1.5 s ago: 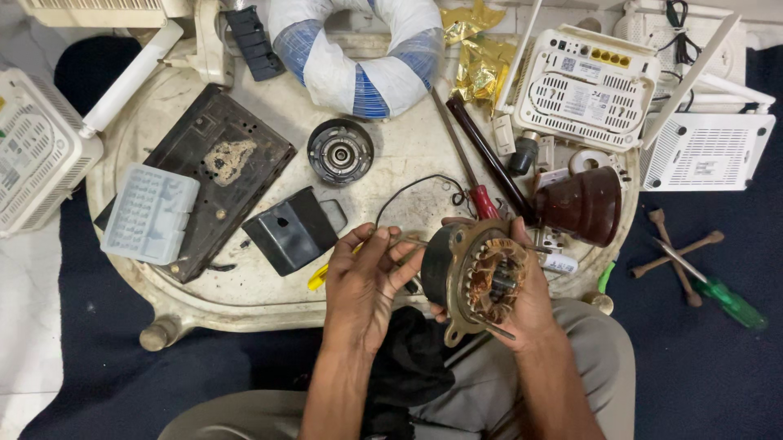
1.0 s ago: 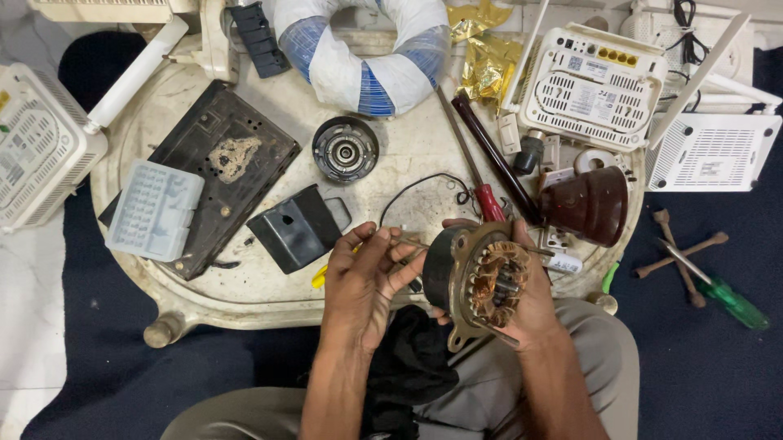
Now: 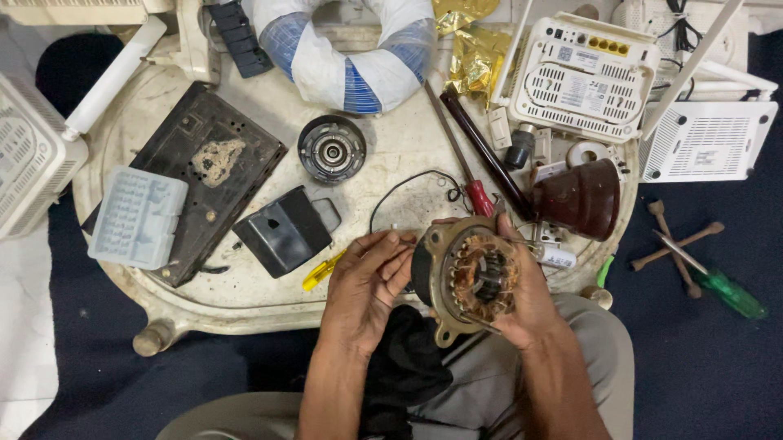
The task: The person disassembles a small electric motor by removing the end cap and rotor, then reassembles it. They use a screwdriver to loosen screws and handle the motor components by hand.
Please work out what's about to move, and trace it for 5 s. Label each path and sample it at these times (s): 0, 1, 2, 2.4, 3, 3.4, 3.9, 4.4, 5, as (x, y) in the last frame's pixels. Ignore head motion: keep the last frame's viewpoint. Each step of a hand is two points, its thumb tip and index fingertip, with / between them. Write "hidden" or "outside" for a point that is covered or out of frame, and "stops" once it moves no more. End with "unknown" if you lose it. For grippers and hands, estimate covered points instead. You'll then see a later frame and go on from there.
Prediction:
motor stator with copper windings and brass flange: (467, 275) (451, 272) (433, 273) (436, 270) (436, 270) (441, 266) (424, 271) (427, 263) (419, 262)
left hand: (390, 237)/(394, 233) (389, 245)/(395, 244) (374, 253)/(390, 247) (376, 242)/(390, 243) (371, 239)/(381, 234) (373, 234)/(379, 253) (352, 240)/(376, 232) (372, 247)/(386, 237) (366, 243)/(366, 205)
right hand: (505, 216)/(440, 227) (495, 216)/(461, 215) (474, 229)/(444, 227) (478, 222)/(441, 226) (476, 216)/(439, 220) (480, 214)/(430, 231) (470, 218)/(423, 240) (476, 217)/(431, 229) (481, 231)/(432, 238)

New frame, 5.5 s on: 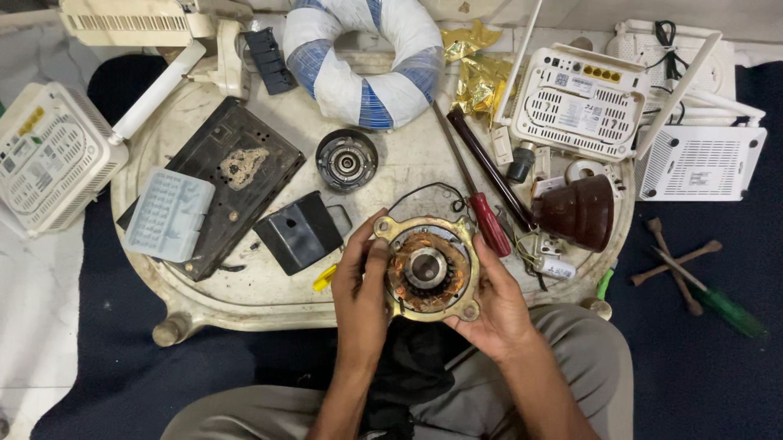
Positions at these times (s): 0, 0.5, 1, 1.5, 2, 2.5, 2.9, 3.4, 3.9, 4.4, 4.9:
motor stator with copper windings and brass flange: (427, 268) (433, 268) (436, 266) (454, 254) (483, 238) (489, 235) (479, 234) (481, 228) (478, 220) (474, 216) (477, 211)
long thin metal bolt: hidden hidden hidden hidden (408, 288) (408, 288) (414, 276) (421, 263) (405, 274) (390, 249) (472, 288)
left hand: (379, 247)/(383, 221) (384, 249)/(396, 245) (392, 240)/(392, 238) (379, 229)/(392, 225) (357, 271)/(360, 255) (397, 273)/(398, 269) (402, 271)/(403, 262) (405, 277)/(400, 258) (418, 286)/(415, 259) (396, 261)/(391, 247) (456, 318)/(456, 301)
right hand: (481, 240)/(438, 242) (486, 238)/(432, 223) (482, 243)/(438, 222) (502, 238)/(450, 232) (524, 232)/(482, 228) (532, 234)/(489, 229) (523, 232)/(480, 228) (525, 231)/(478, 219) (528, 228)/(477, 208) (522, 228)/(472, 208) (528, 226)/(471, 213)

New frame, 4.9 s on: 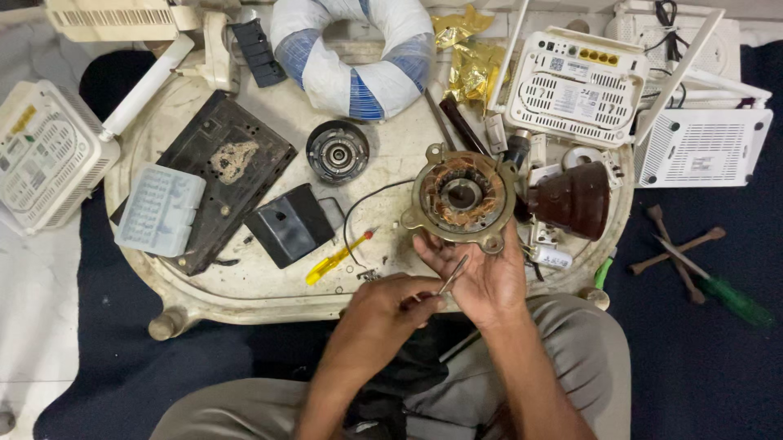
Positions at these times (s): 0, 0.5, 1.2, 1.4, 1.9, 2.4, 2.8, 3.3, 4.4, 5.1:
motor stator with copper windings and brass flange: (462, 197) (459, 196) (473, 224) (478, 222) (475, 218) (465, 223) (460, 225) (450, 233) (439, 239) (439, 239)
round black motor end cap: (338, 152) (338, 152) (338, 152) (338, 152) (338, 152) (344, 146) (370, 162) (381, 223) (427, 239) (429, 244)
long thin metal bolt: (454, 274) (457, 269) (393, 206) (393, 206) (393, 206) (393, 206) hidden hidden hidden hidden
left hand: (440, 304)/(441, 288) (446, 295)/(449, 267) (367, 253)/(373, 243) (372, 260)/(377, 254) (372, 223)/(365, 206) (370, 172)/(333, 112) (401, 186)/(339, 130) (366, 230)/(355, 193) (447, 282)/(385, 202) (443, 293)/(390, 199)
right hand: (513, 211)/(457, 199) (511, 214)/(452, 205) (522, 220)/(469, 210) (526, 222)/(472, 211) (526, 218)/(476, 208) (514, 218)/(463, 212) (507, 219)/(458, 212) (487, 216)/(439, 214) (474, 231)/(441, 223) (476, 231)/(444, 221)

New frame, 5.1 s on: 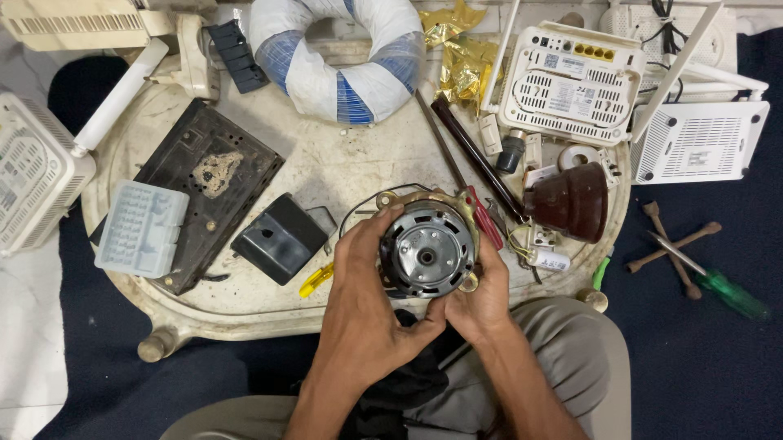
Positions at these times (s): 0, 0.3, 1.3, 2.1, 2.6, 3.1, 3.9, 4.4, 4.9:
motor stator with copper windings and brass flange: (437, 238) (453, 240) (449, 238) (443, 241) (444, 243) (440, 244) (431, 244) (430, 239) (426, 244)
round black motor end cap: (426, 252) (407, 239) (405, 241) (402, 240) (403, 248) (394, 254) (397, 259) (415, 247) (428, 249)
left hand: (442, 304)/(383, 209) (415, 293)/(359, 206) (423, 295)/(363, 195) (437, 278)/(356, 212) (445, 284)/(353, 229) (437, 289)/(344, 241) (444, 288)/(352, 251) (439, 303)/(370, 220) (438, 300)/(390, 210)
right hand: (475, 230)/(441, 220) (478, 228)/(439, 218) (474, 230)/(440, 220) (468, 234)/(434, 221) (463, 235)/(430, 210) (464, 235)/(431, 219) (453, 235)/(423, 208) (465, 233)/(431, 224) (471, 234)/(432, 231)

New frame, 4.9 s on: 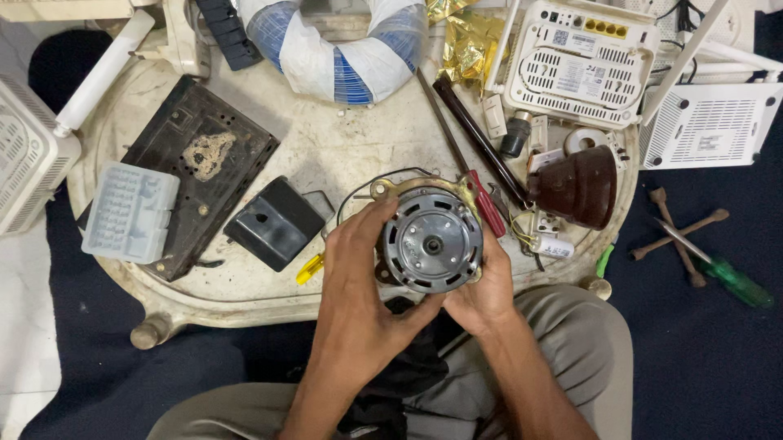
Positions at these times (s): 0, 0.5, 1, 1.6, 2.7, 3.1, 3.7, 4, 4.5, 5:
motor stator with copper windings and brass flange: (427, 230) (427, 230) (426, 230) (425, 232) (422, 240) (420, 241) stops
round black motor end cap: (432, 243) (428, 243) (426, 243) (423, 246) (422, 252) (422, 252) (417, 254) (418, 258) stops
left hand: (440, 293)/(389, 198) (439, 295)/(385, 201) (437, 296)/(384, 202) (440, 288)/(376, 212) (432, 296)/(374, 214) (430, 302)/(375, 217) (427, 305)/(371, 218) (420, 309)/(370, 214) (439, 311)/(371, 211) (440, 306)/(378, 214)

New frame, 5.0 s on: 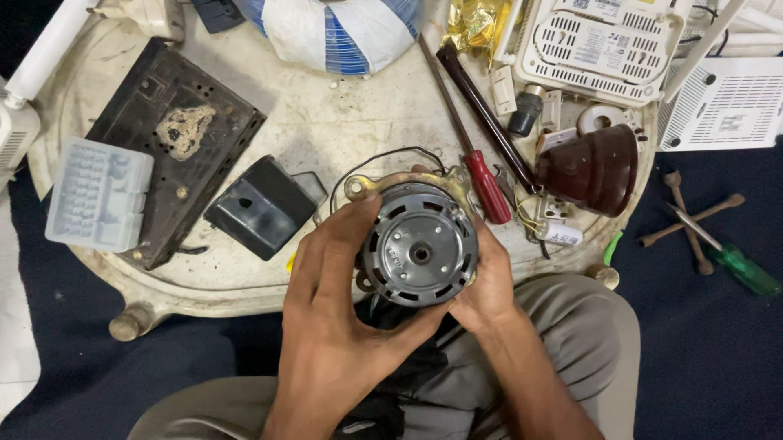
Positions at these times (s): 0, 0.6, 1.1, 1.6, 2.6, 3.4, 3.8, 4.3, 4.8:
round black motor end cap: (420, 249) (412, 249) (408, 247) (410, 248) (414, 250) (409, 255) (413, 257) (413, 253) (417, 267)
left hand: (438, 300)/(371, 199) (429, 298)/(364, 200) (423, 295)/(353, 201) (429, 295)/(355, 203) (431, 294)/(361, 206) (426, 303)/(362, 209) (428, 300)/(366, 211) (427, 304)/(362, 211) (429, 312)/(362, 225)
right hand: (469, 213)/(430, 209) (461, 210)/(416, 194) (457, 214)/(420, 211) (458, 214)/(419, 207) (458, 210)/(411, 190) (457, 212)/(414, 194) (458, 209)/(416, 186) (462, 207)/(421, 190) (464, 205)/(420, 197)

